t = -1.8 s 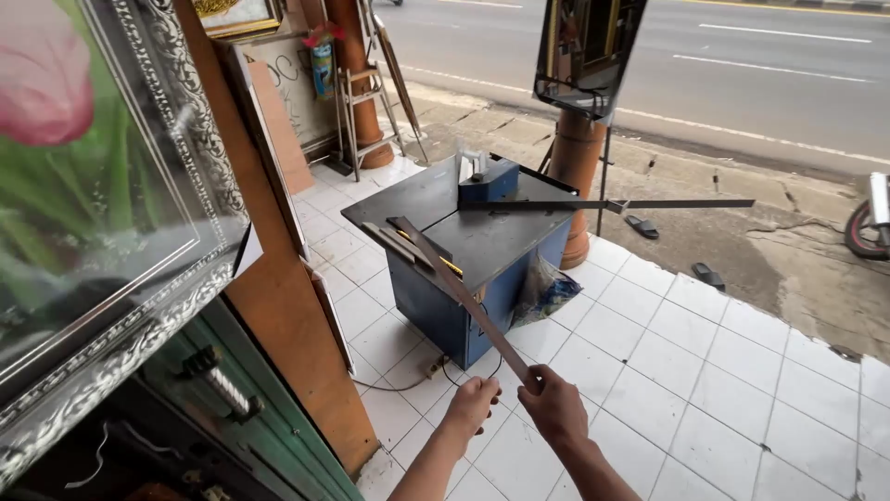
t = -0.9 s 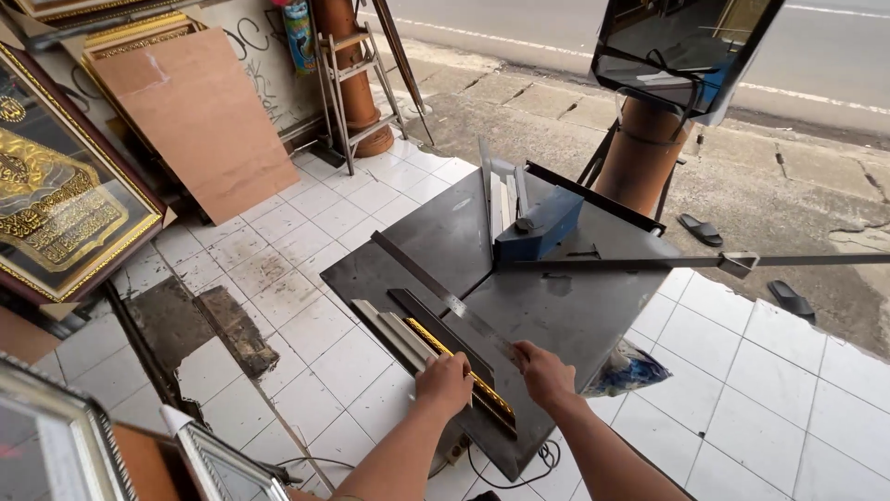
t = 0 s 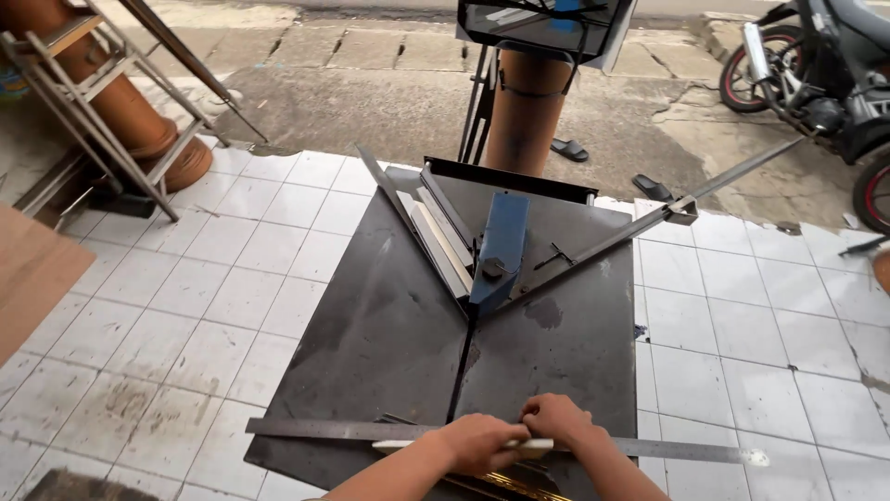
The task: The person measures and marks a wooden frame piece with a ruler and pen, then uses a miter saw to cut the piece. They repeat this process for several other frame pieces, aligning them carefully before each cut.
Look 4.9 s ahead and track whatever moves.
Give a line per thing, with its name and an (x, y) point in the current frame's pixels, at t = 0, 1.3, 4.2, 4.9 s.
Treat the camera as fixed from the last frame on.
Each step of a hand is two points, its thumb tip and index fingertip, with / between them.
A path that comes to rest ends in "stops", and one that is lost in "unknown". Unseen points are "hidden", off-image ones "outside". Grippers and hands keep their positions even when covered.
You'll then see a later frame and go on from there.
long steel ruler: (508, 440) (448, 430) stops
gold-edged wooden frame piece: (396, 491) (396, 491) (195, 418) (381, 313)
gold-edged wooden frame piece: (466, 447) (457, 365) hidden (365, 322)
left hand: (516, 455)/(519, 446) (439, 382)/(436, 366) (215, 423)/(208, 429) (401, 331)/(398, 332)
right hand: (530, 417)/(520, 424) (505, 412)/(492, 379) (340, 332)/(330, 337) (468, 375)/(473, 365)

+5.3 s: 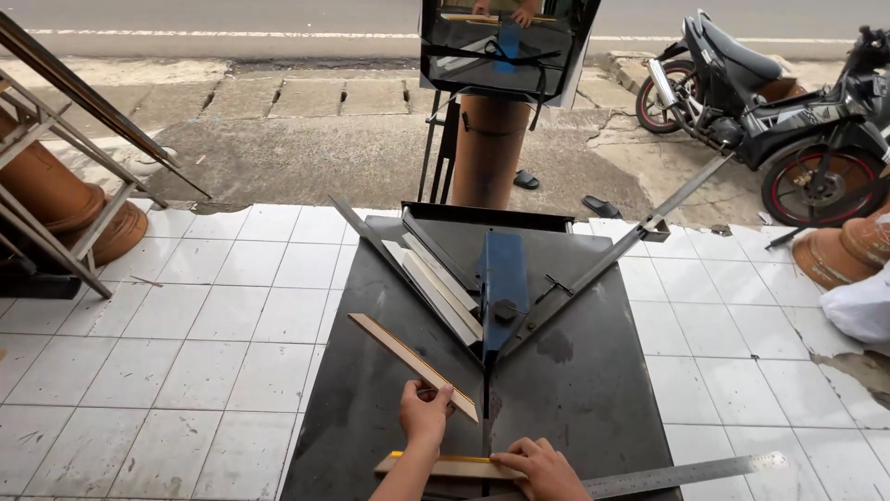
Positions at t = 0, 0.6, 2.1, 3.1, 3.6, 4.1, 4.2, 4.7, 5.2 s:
gold-edged wooden frame piece: (414, 365) (438, 351) (445, 307) (432, 412) (466, 443) (444, 446) (460, 459) (421, 453) (402, 495)
gold-edged wooden frame piece: (452, 466) (470, 479) stops
dark sliding miter saw tabletop: (487, 376) (488, 360) (490, 330) (486, 370) stops
left hand: (447, 386)/(437, 390) (466, 389)/(449, 356) (467, 359)/(467, 324) (476, 402)/(470, 396) (521, 415)/(516, 399) (520, 423)/(520, 395) (521, 421)/(515, 411) (379, 397)/(392, 389) (326, 472)/(346, 457)
right hand: (515, 473)/(491, 455) (524, 400)/(532, 371) (525, 365)/(531, 341) (543, 382)/(529, 385) (565, 358)/(528, 381) (547, 376)/(530, 393) (557, 372)/(547, 393) (513, 465)/(506, 456) (517, 454)/(527, 464)

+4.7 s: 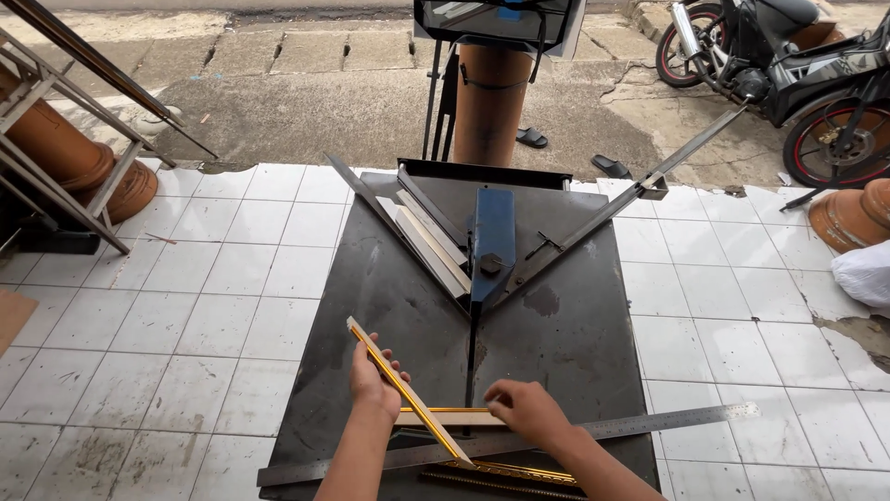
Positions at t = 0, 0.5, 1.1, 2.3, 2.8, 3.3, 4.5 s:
long steel ruler: (501, 444) (510, 401) (525, 395) (512, 420) stops
gold-edged wooden frame piece: (407, 394) (389, 430) (400, 372) (394, 374) (416, 325) (430, 290) (435, 269)
dark sliding miter saw tabletop: (474, 323) (474, 323) (474, 323) (474, 323) (474, 323) (475, 318) (478, 294)
left hand: (367, 342)/(381, 335) (318, 407)/(336, 395) (312, 354)/(354, 337) (453, 416)/(435, 390) (451, 371)/(440, 336) (456, 351)/(450, 306) (448, 321)/(454, 287)
right hand: (493, 406)/(488, 399) (498, 397)/(508, 406) (538, 393)/(550, 406) (475, 420)/(482, 402) (467, 362)/(467, 375) (517, 337)/(537, 317) (518, 317)/(537, 297)

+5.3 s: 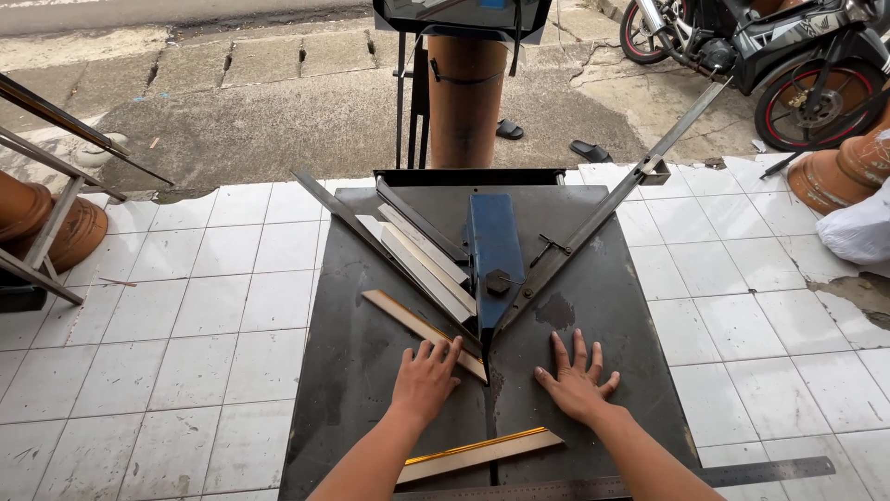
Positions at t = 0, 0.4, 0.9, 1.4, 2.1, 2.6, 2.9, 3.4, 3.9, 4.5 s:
long steel ruler: (570, 488) (570, 488) outside (524, 477) (508, 435) (457, 429) (494, 435) (565, 461) (572, 480) (575, 474)
gold-edged wooden frame piece: (426, 333) (432, 413) outside outside (382, 403) (364, 385) (407, 381) (460, 397) (476, 401) (482, 384)
black pen: hidden hidden hidden hidden hidden (469, 253) (491, 364) (551, 403) (564, 416) (568, 411)
left hand: (457, 379)/(459, 337) (490, 392)/(477, 389) (350, 483)/(367, 494) outside (290, 368)/(332, 371) (284, 360)/(328, 354) (314, 343)/(366, 345) (399, 370)/(424, 367) (397, 377)/(444, 367) (411, 357)/(463, 363)
right hand: (535, 370)/(553, 335) (522, 363)/(510, 363) (506, 488)/(508, 480) (524, 450)/(537, 466) (535, 349)/(545, 350) (456, 249)/(460, 258) (464, 358)/(455, 375) (528, 409)/(557, 428) (533, 420)/(561, 435) (541, 410)/(562, 426)

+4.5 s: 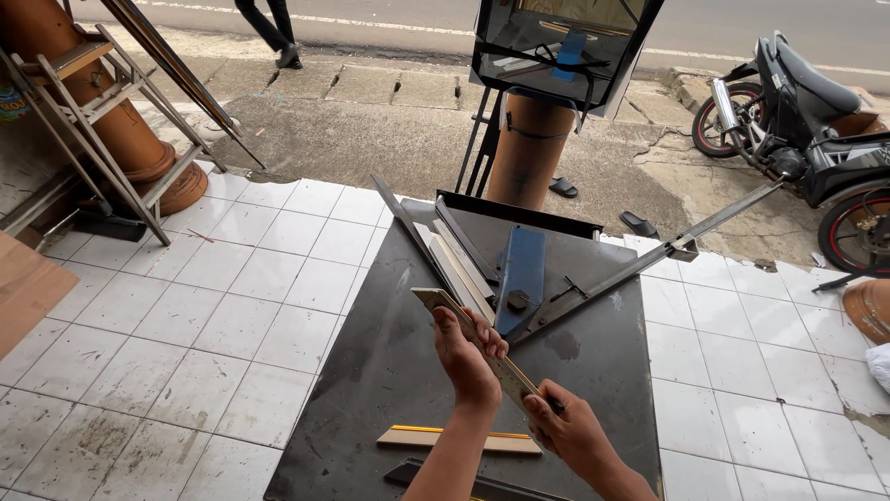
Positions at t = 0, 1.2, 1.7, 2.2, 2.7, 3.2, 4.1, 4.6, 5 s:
long steel ruler: (535, 411) (586, 428) (598, 424) (600, 425) (601, 427) (600, 428) (565, 441) (554, 495) (529, 485)
gold-edged wooden frame piece: (484, 345) (468, 348) (463, 347) (464, 347) (464, 347) (463, 345) (380, 380) (387, 396) (406, 468)
black pen: (548, 402) (594, 344) (585, 342) (586, 345) (587, 345) (584, 346) (584, 450) (529, 493) (518, 485)
left hand: (438, 310)/(474, 327) (383, 311)/(420, 314) (379, 315)/(417, 315) (381, 315)/(418, 314) (380, 315)/(418, 315) (381, 315)/(418, 313) (307, 373)/(342, 372) (396, 385)/(395, 370) (470, 463)/(466, 444)
right hand: (526, 394)/(541, 415) (561, 355)/(551, 360) (555, 365)/(557, 370) (557, 365)/(560, 370) (556, 368)/(559, 370) (556, 369)/(560, 371) (563, 431)/(568, 441) (513, 473)/(522, 485) (506, 470)/(496, 461)

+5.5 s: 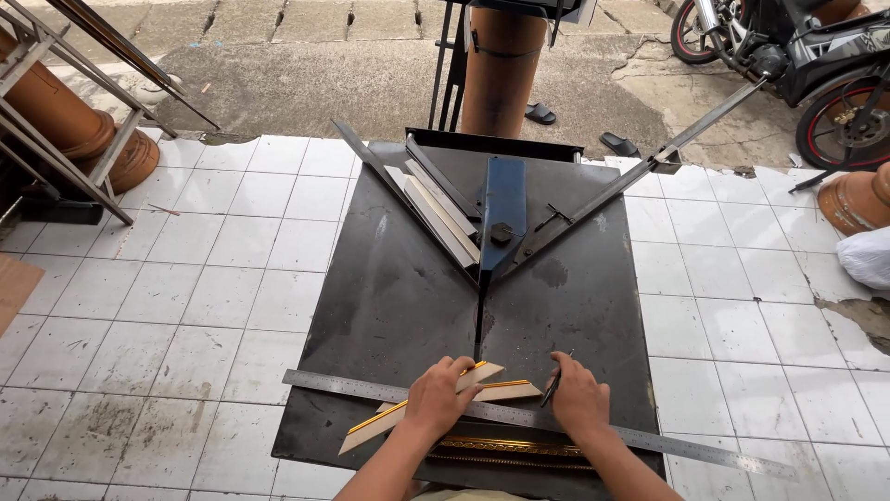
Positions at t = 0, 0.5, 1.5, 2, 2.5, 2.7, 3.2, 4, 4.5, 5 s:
gold-edged wooden frame piece: (420, 406) (444, 367) (547, 327) (540, 295) (533, 284) (534, 286) (540, 282) (529, 274) (528, 276) (530, 244)
dark sliding miter saw tabletop: (483, 291) (483, 291) (483, 291) (483, 291) (483, 291) (483, 291) (483, 291) (483, 291) (481, 293) (485, 254)
left hand: (479, 387)/(471, 373) (467, 313)/(454, 293) (515, 394)/(505, 373) (424, 333)/(429, 328) (439, 310)/(435, 287) (440, 310)/(436, 288) (441, 311)/(436, 288) (441, 311)/(436, 287) (436, 307)/(437, 287) (433, 269)/(441, 256)
right hand: (559, 384)/(550, 361) (529, 361)/(518, 362) (551, 330)/(529, 334) (529, 297)/(526, 312) (539, 282)/(530, 288) (542, 282)/(531, 287) (543, 280)/(534, 296) (508, 302)/(517, 278) (519, 307)/(518, 278) (522, 274)/(519, 248)

